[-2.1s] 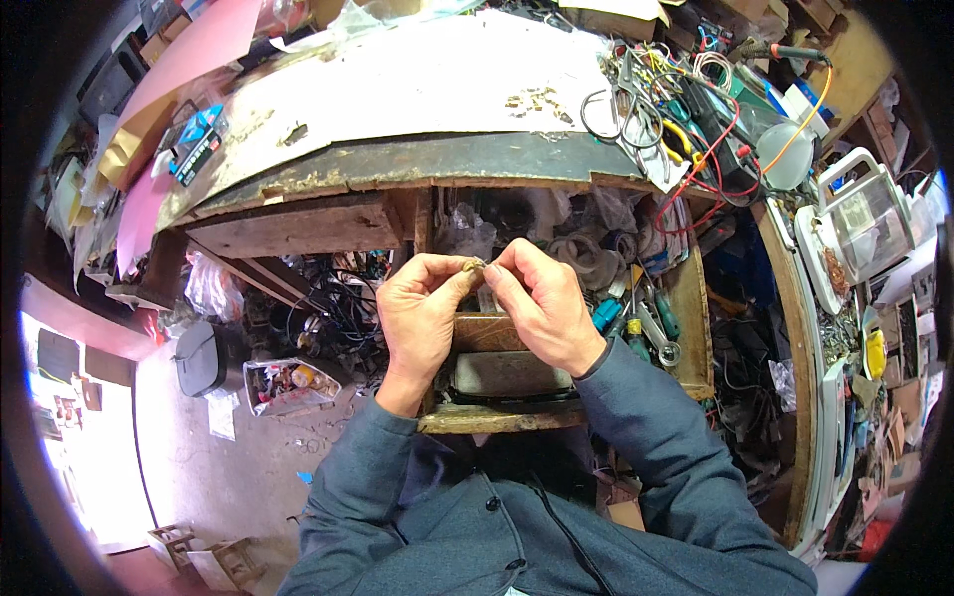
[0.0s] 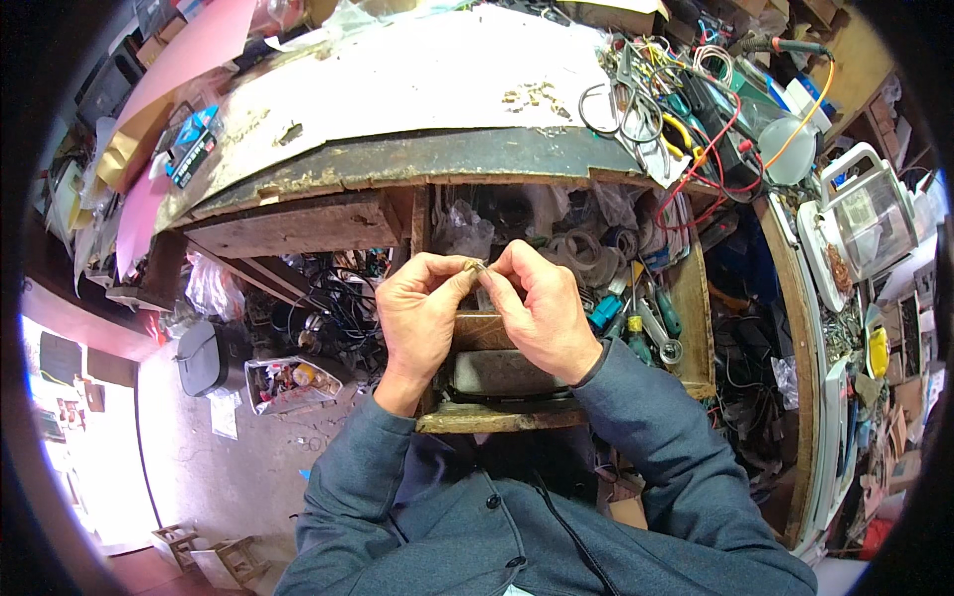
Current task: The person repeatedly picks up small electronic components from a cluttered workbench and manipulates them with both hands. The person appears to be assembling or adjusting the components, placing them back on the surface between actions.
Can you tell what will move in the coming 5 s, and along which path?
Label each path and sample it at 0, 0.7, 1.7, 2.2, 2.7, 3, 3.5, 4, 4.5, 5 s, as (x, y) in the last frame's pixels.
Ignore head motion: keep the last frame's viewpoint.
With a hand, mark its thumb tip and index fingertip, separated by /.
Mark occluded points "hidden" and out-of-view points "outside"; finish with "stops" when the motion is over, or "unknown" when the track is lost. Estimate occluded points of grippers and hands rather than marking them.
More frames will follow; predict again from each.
small brass component: hidden (466, 255) (482, 264) (482, 261) (483, 257) (482, 258) (482, 260) (484, 261) (488, 266) (480, 255)
thin metal tweezers: (484, 267) (504, 247) (498, 262) (498, 260) (498, 253) (500, 256) (498, 261) (499, 266) (501, 270) (508, 247)
right hand: (485, 275)/(500, 278) (508, 255)/(512, 267) (504, 269)/(513, 272) (504, 268)/(513, 268) (508, 263)/(515, 262) (506, 266)/(514, 263) (505, 272)/(515, 257) (505, 273)/(515, 252) (510, 271)/(512, 254) (497, 257)/(496, 255)

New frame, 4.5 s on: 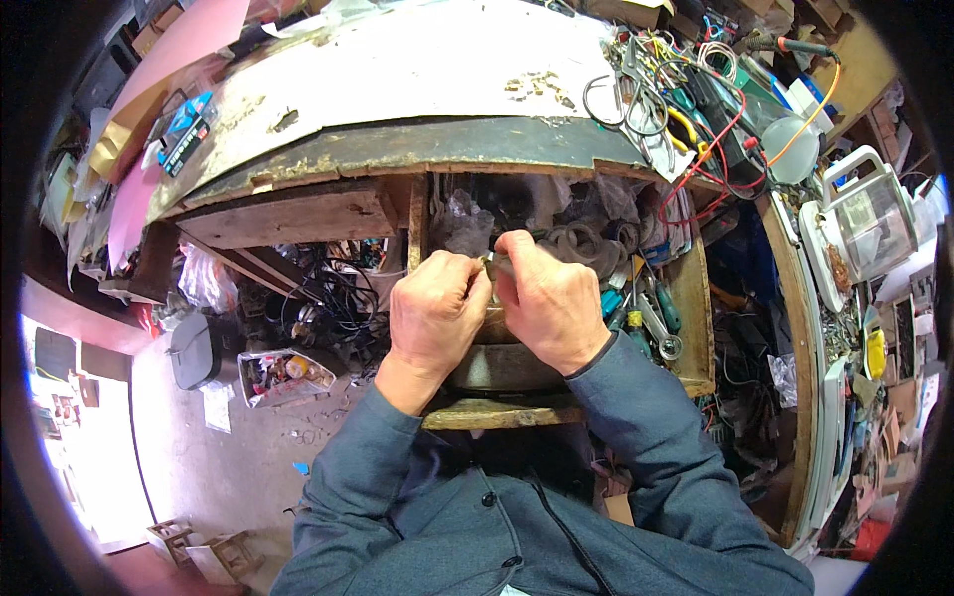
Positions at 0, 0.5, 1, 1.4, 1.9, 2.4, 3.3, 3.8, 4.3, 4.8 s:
small brass component: (487, 258) (481, 246) (488, 252) (472, 246) (476, 251) (474, 251) (471, 251) (471, 250) (473, 253) (463, 247)
thin metal tweezers: (501, 262) (510, 239) (512, 239) (501, 235) (493, 252) (491, 253) (489, 256) (486, 253) stops
left hand: (480, 275)/(476, 268) (468, 246)/(478, 242) (485, 256)/(494, 247) (476, 253)/(478, 246) (475, 258)/(478, 247) (474, 258)/(473, 242) (468, 261)/(469, 245) (468, 261)/(467, 245) (471, 261)/(467, 246) (461, 257)/(461, 240)
right hand: (510, 263)/(513, 245) (498, 249)/(497, 247) (501, 252)/(499, 255) (507, 249)/(504, 261) (498, 264)/(497, 272) (495, 266)/(494, 276) (488, 269)/(483, 283) (483, 270)/(477, 280) (482, 262)/(476, 279) (482, 265)/(476, 271)

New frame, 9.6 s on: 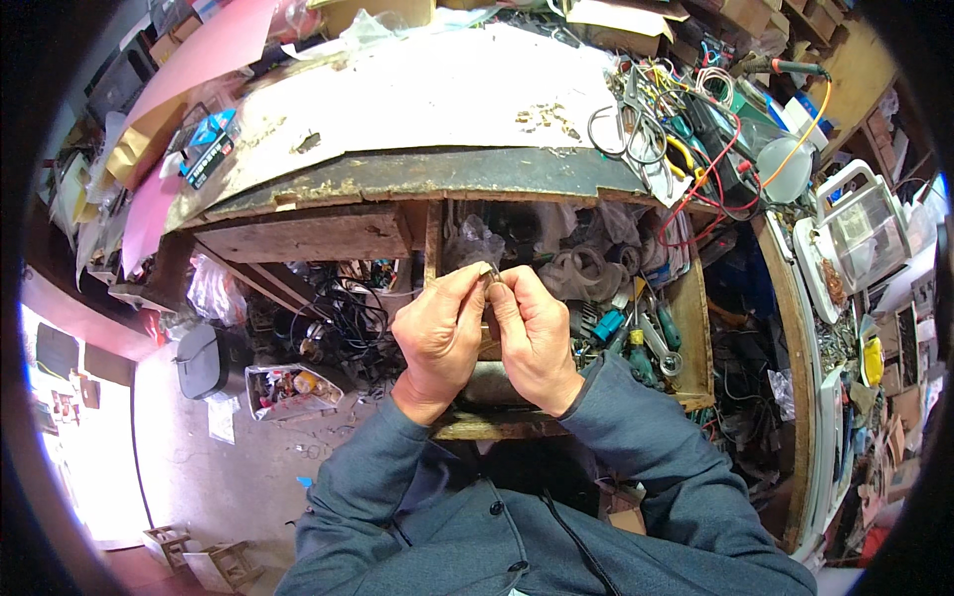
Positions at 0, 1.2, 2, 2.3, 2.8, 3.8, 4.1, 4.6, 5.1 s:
thin metal tweezers: (496, 273) (494, 266) (496, 267) (498, 264) (496, 259) (544, 251) (548, 246) (555, 243) hidden
left hand: (482, 281)/(480, 263) (478, 281)/(473, 263) (481, 276)/(480, 260) (484, 280)/(484, 264) (484, 284)/(490, 269) (535, 261)/(542, 261) (534, 257)/(537, 261) (527, 251)/(525, 255) (483, 261)/(476, 260)
right hand: (490, 286)/(492, 295) (499, 282)/(506, 263) (510, 262)/(501, 273) (504, 277)/(512, 263) (505, 275)/(508, 258) (543, 251)/(540, 256) (540, 253)/(541, 259) (552, 244)/(561, 251) (531, 270)/(541, 267)

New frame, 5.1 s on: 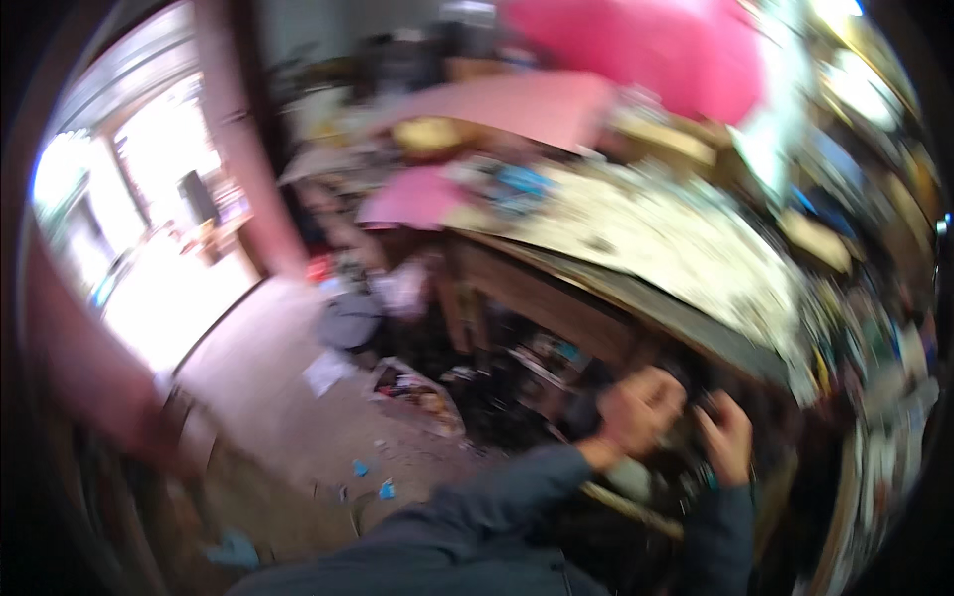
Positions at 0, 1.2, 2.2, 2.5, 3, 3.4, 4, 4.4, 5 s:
thin metal tweezers: hidden (688, 414) (695, 414) (687, 419) (655, 439) (656, 434) (657, 431) (659, 428) (685, 403)
left hand: (677, 392)/(672, 389) (742, 322)/(755, 317) (501, 402)/(499, 394) (416, 375)/(412, 371) (425, 335)/(424, 329) (662, 321)/(646, 324) (734, 313)/(727, 304) (726, 303)/(725, 296) (674, 401)/(677, 382)
right hand: (697, 414)/(703, 415) (679, 418)/(684, 415) (696, 416)/(687, 421) (685, 425)/(678, 426) (653, 441)/(650, 448) (646, 442)/(642, 449) (649, 437)/(643, 443) (653, 434)/(648, 442) (692, 407)/(683, 401)

